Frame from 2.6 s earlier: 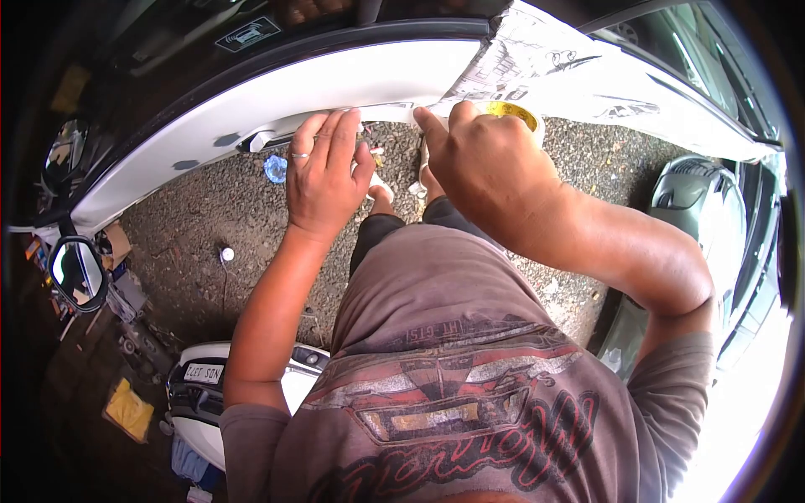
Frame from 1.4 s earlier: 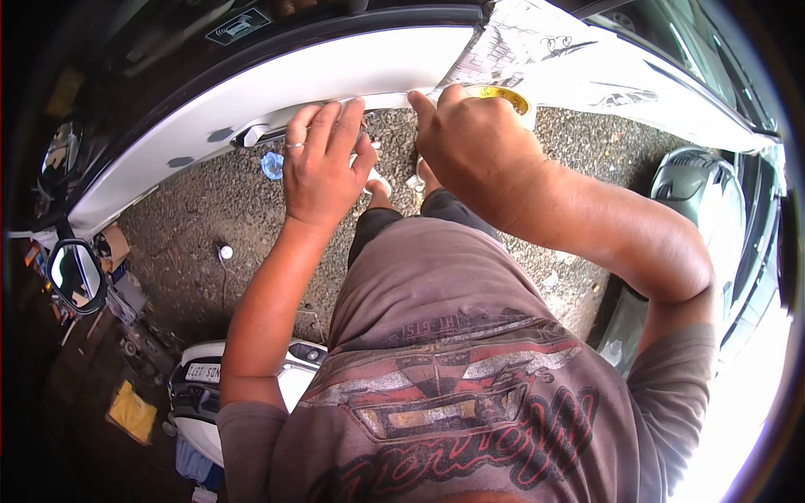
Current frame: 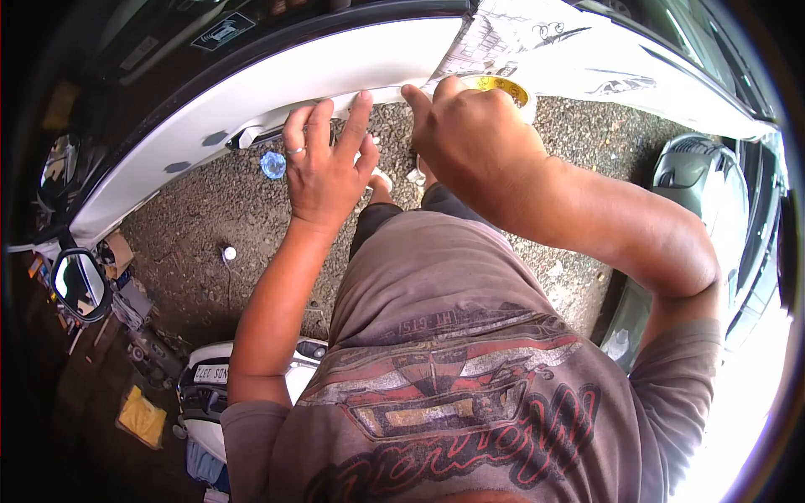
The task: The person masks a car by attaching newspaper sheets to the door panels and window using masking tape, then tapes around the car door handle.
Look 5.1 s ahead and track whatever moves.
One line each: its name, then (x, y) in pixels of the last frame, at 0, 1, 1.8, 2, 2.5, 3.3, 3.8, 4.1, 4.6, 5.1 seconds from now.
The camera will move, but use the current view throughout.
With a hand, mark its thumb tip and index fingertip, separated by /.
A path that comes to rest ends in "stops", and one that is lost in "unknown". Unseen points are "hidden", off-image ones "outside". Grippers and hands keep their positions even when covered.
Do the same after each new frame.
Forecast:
masking tape roll with yellow core: (501, 98) (491, 108) (463, 105) (458, 106) (444, 104) (489, 104) (493, 105) (493, 105) (495, 105) (482, 105)
left hand: (362, 139)/(373, 96) (370, 140)/(384, 97) (374, 143)/(394, 96) stops
right hand: (448, 142)/(422, 88) (438, 137)/(417, 90) (442, 135)/(420, 92) (441, 139)/(418, 93) (444, 134)/(417, 99) (456, 134)/(438, 91) (459, 136)/(443, 93) (457, 131)/(443, 90) (459, 132)/(444, 96) (452, 126)/(436, 90)

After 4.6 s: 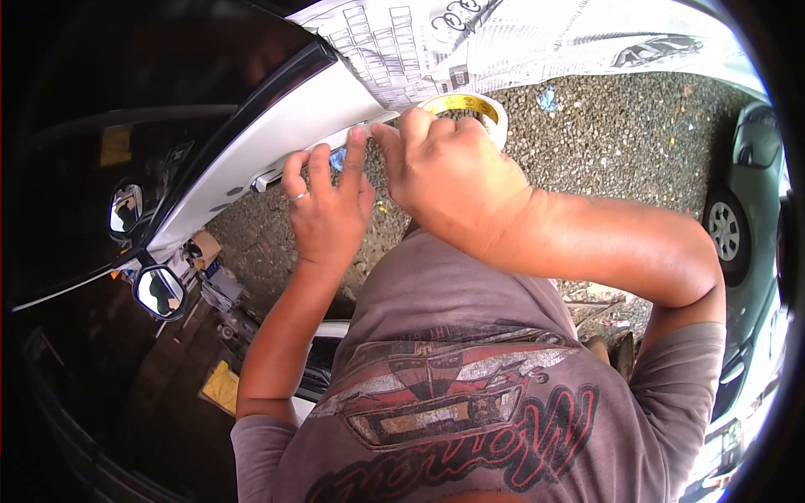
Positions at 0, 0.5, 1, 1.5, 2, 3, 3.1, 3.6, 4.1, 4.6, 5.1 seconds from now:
masking tape roll with yellow core: (464, 118) (454, 120) (411, 133) hidden hidden (390, 160) (392, 155) (365, 166) (355, 165) (364, 170) (361, 176)
left hand: (350, 178)/(363, 131) (354, 179)/(360, 132) (350, 180)/(358, 133) (347, 179)/(363, 126) (340, 176)/(365, 128) (348, 144)/(382, 132) (352, 147)/(389, 138) (354, 141)/(381, 133) (350, 137)/(374, 126) (349, 141)/(375, 127) (342, 139)/(365, 124)
right hand: (422, 164)/(398, 126) (419, 155)/(395, 118) (415, 163)/(385, 124) (410, 157)/(382, 130) (405, 158)/(376, 137) (388, 153)/(372, 130) (388, 154)/(373, 130) (376, 156)/(370, 134) (369, 154)/(363, 139) (369, 161)/(362, 147) (363, 159)/(361, 139)

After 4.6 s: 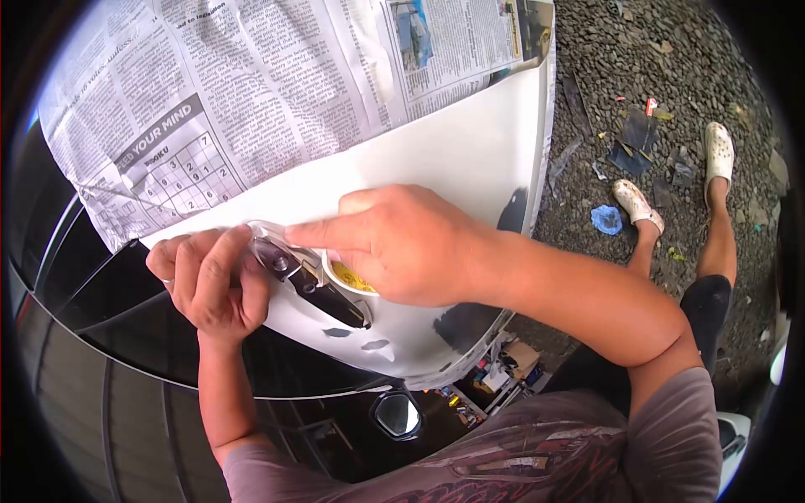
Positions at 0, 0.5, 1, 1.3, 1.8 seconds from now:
masking tape roll with yellow core: (356, 267) (358, 278) (364, 281) (367, 286) (382, 302)
left hand: (244, 256)/(235, 225) (246, 258)/(246, 226) (245, 259)/(243, 226) (251, 264)/(263, 229) (257, 264)/(263, 221)
right hand: (338, 252)/(303, 243) (339, 252)/(298, 234) (340, 254)/(303, 240) (339, 255)/(301, 239) (362, 280)/(322, 252)

